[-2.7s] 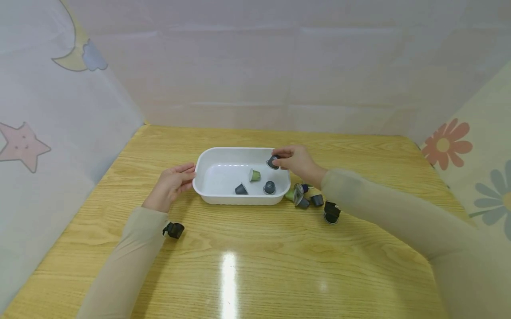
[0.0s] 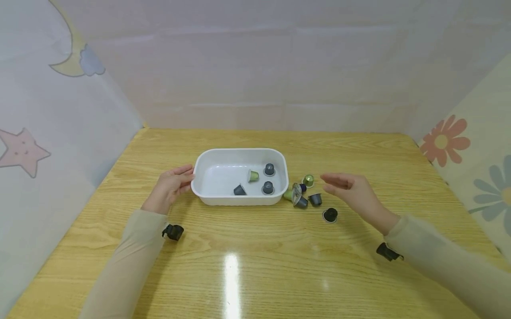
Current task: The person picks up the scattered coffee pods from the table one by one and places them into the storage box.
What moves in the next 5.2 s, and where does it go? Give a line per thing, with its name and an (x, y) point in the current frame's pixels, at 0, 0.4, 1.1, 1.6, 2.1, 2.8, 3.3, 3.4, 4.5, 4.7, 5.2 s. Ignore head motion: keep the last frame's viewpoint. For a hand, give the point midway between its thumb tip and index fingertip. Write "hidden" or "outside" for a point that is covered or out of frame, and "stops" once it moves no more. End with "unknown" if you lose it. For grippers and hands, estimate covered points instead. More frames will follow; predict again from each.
black coffee pod: (331, 214) (331, 214) (331, 214) (330, 214) (328, 214) (326, 199) (321, 193) (319, 191) (300, 177) (295, 175) (288, 173)
right hand: (329, 181) (333, 192) (336, 203) (337, 208) (334, 210) (330, 196) (326, 189) (325, 188) (307, 173) (302, 171) (294, 169)

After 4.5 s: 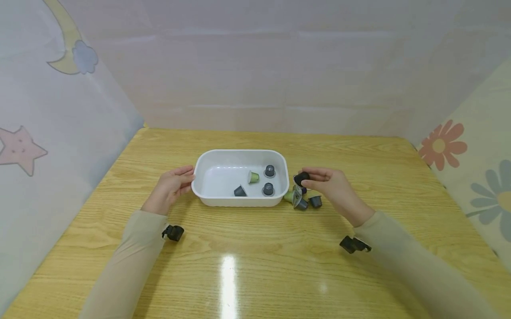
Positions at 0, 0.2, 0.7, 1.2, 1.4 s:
black coffee pod: (301, 179) (297, 176) (289, 174) (279, 170) (277, 168)
right hand: (308, 175) (303, 173) (295, 170) (285, 167) (283, 165)

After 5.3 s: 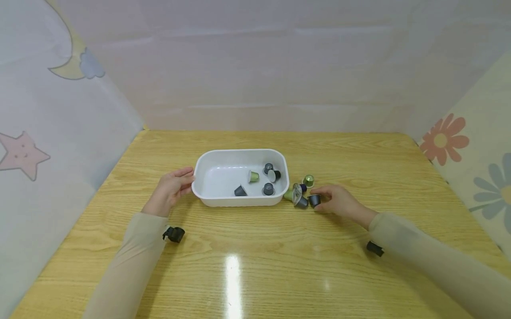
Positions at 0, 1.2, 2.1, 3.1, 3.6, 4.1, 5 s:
gray coffee pod: (315, 200) (316, 187) (306, 180) (285, 174) (277, 173) (269, 173) (256, 176)
right hand: (317, 201) (318, 188) (310, 181) (289, 175) (282, 174) (273, 175) (260, 177)

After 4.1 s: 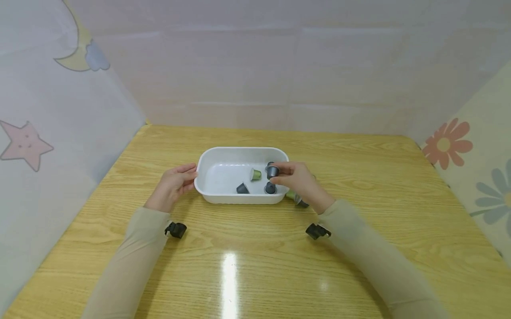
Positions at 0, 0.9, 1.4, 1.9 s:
gray coffee pod: (272, 172) (259, 174) (260, 190) (260, 190)
right hand: (276, 173) (262, 176) (265, 173) (292, 170)

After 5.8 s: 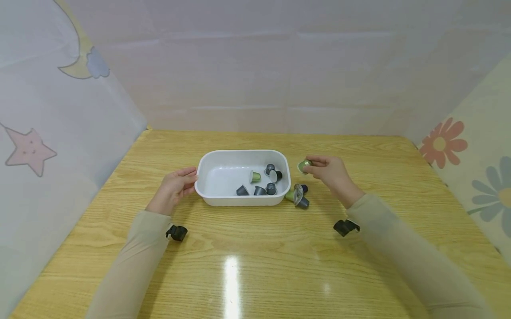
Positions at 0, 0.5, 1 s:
green coffee pod: (304, 166) (293, 161) (277, 161)
right hand: (310, 161) (300, 157) (284, 157)

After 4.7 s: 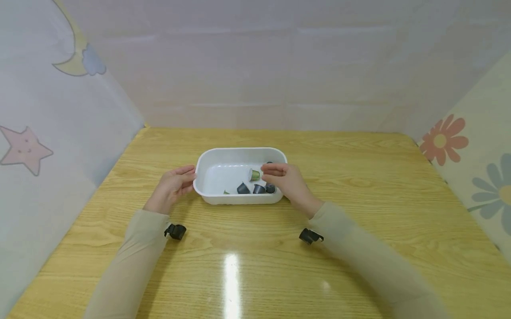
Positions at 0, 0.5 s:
right hand: (267, 172) (289, 170)

